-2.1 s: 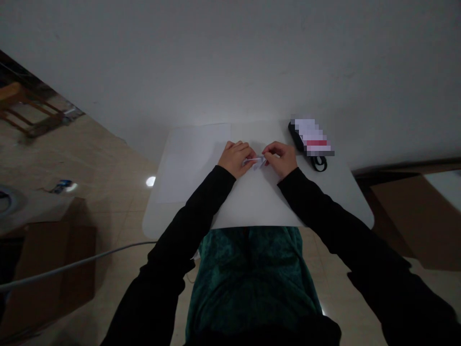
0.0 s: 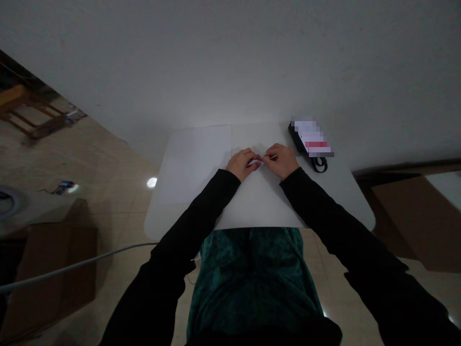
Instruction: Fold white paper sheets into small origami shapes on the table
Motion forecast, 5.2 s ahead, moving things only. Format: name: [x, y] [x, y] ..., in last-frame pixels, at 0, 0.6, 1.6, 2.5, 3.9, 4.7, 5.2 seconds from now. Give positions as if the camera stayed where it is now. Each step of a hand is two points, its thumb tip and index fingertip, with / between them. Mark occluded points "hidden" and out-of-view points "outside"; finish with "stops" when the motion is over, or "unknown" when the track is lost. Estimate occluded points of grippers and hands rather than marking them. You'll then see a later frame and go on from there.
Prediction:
small folded white origami piece: [259, 161] [256, 162] [253, 162] [251, 161] [249, 161] stops
left hand: [259, 164]/[260, 161] [258, 164]/[258, 162] [255, 163]/[254, 160] [243, 161]/[235, 160] [245, 168]/[238, 164] [243, 162]/[242, 156] unknown
right hand: [265, 157]/[263, 161] [259, 164]/[260, 154] [257, 156]/[254, 158] [258, 159]/[257, 157] [251, 162]/[256, 162] [253, 161]/[254, 161] [251, 158]/[250, 158]

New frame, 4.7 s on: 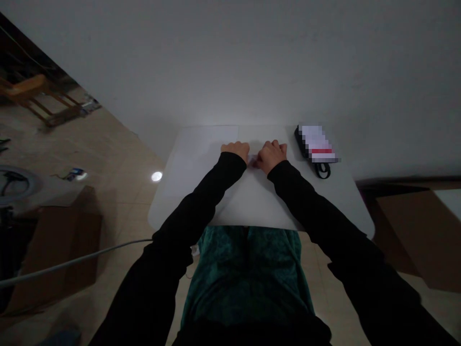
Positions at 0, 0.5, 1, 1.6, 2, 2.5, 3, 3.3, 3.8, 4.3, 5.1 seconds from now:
small folded white origami piece: [254, 160] [252, 158] [251, 157] [252, 155] [251, 154] [250, 155] [250, 154] [250, 153] [250, 153] [255, 149] [248, 151]
right hand: [258, 162]/[259, 162] [255, 158]/[254, 159] [257, 155]/[258, 156] [257, 155]/[257, 157] [258, 155]/[258, 155] [258, 154]/[257, 156] [257, 155]/[256, 156] [257, 155]/[255, 155] [256, 155]/[255, 156] [253, 150]/[253, 147] [263, 154]/[261, 150]

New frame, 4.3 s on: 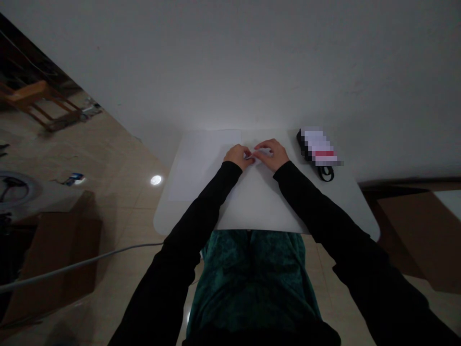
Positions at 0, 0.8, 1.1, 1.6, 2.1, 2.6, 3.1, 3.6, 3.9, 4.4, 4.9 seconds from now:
small folded white origami piece: [259, 153] [253, 154] [253, 153] [273, 141] [279, 142] [279, 142] [279, 142] [279, 142] [279, 142] hidden hidden
square white paper sheet: [219, 153] [219, 153] [219, 153] [219, 153] [224, 154] [225, 154] [228, 155] [227, 147] [233, 142] [239, 130] [247, 141]
left hand: [253, 160]/[249, 156] [216, 149]/[207, 141] [224, 154]/[206, 139] [222, 157]/[204, 144] [219, 154]/[206, 142] [225, 157]/[217, 147] [225, 162]/[217, 154] [225, 154]/[216, 140] [222, 142]/[219, 143] [231, 140]/[229, 145] [228, 137]/[226, 126]
right hand: [257, 153]/[256, 150] [266, 157]/[264, 153] [264, 156]/[265, 157] [286, 144]/[283, 143] [249, 164]/[247, 156] [248, 165]/[246, 156] [243, 154]/[251, 149] [244, 153]/[248, 151] [250, 147]/[256, 145] [255, 144]/[257, 136] [266, 134]/[268, 135]

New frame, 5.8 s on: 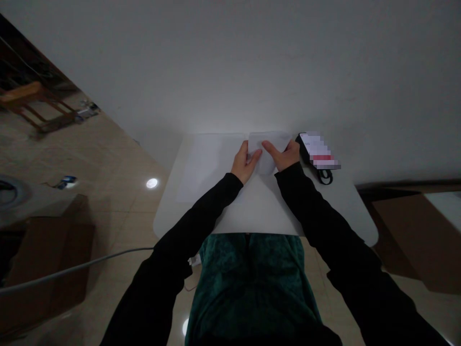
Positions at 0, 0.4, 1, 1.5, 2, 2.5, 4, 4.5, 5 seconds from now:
left hand: [260, 151]/[258, 144] [256, 146]/[255, 142] [260, 147]/[259, 146] [259, 146]/[259, 146] [258, 143]/[259, 143] [258, 143]/[258, 146] [252, 148]/[248, 144] stops
right hand: [262, 142]/[267, 142] [261, 142]/[264, 143] [261, 148]/[265, 147] [259, 150]/[264, 148] [258, 152]/[264, 151] [259, 151]/[264, 151] [273, 143]/[277, 146] [276, 142]/[282, 144] [285, 133]/[283, 140]

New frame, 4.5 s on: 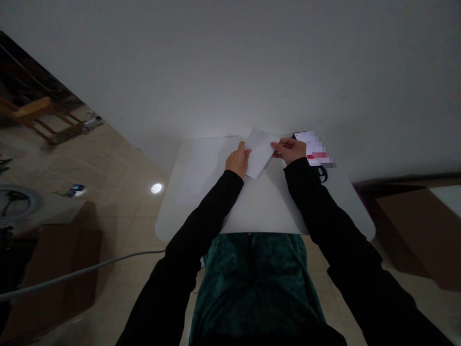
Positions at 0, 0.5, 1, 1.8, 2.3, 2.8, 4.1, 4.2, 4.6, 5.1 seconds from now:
square white paper sheet: [261, 152] [262, 152] [257, 150] [253, 148] [247, 146] [246, 146] [239, 140] [239, 140] [246, 145] [249, 147]
left hand: [249, 150]/[246, 145] [250, 150]/[246, 145] [246, 149]/[244, 144] [242, 147]/[237, 143] [237, 144]/[232, 141] unknown
right hand: [271, 143]/[277, 144] [279, 134]/[279, 141] [266, 142]/[267, 149] [258, 147]/[259, 154] [252, 153]/[253, 160] [250, 155]/[251, 165] [247, 159]/[258, 176] [247, 159]/[258, 176] [251, 157]/[262, 172] [253, 153]/[264, 170]

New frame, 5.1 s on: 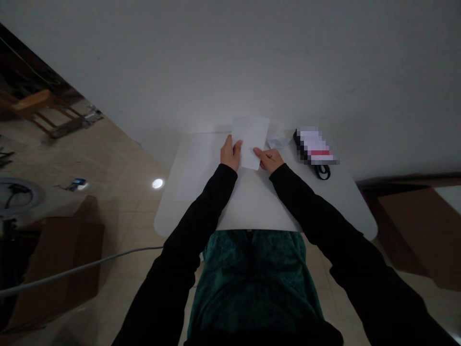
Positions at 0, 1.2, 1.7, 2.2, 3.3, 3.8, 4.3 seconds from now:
square white paper sheet: [250, 142] [251, 150] [244, 164] [243, 162] [245, 153] [252, 157] [253, 162]
left hand: [243, 138]/[240, 138] [244, 141]/[244, 149] [242, 153]/[238, 162] [243, 157]/[235, 167] [240, 152]/[235, 134] [247, 155]/[245, 158] [250, 154]/[245, 150]
right hand: [254, 149]/[264, 166] [260, 142]/[268, 156] [252, 153]/[262, 166] [254, 149]/[263, 164] [261, 146]/[261, 151] [261, 144]/[262, 146] [255, 147]/[259, 150]

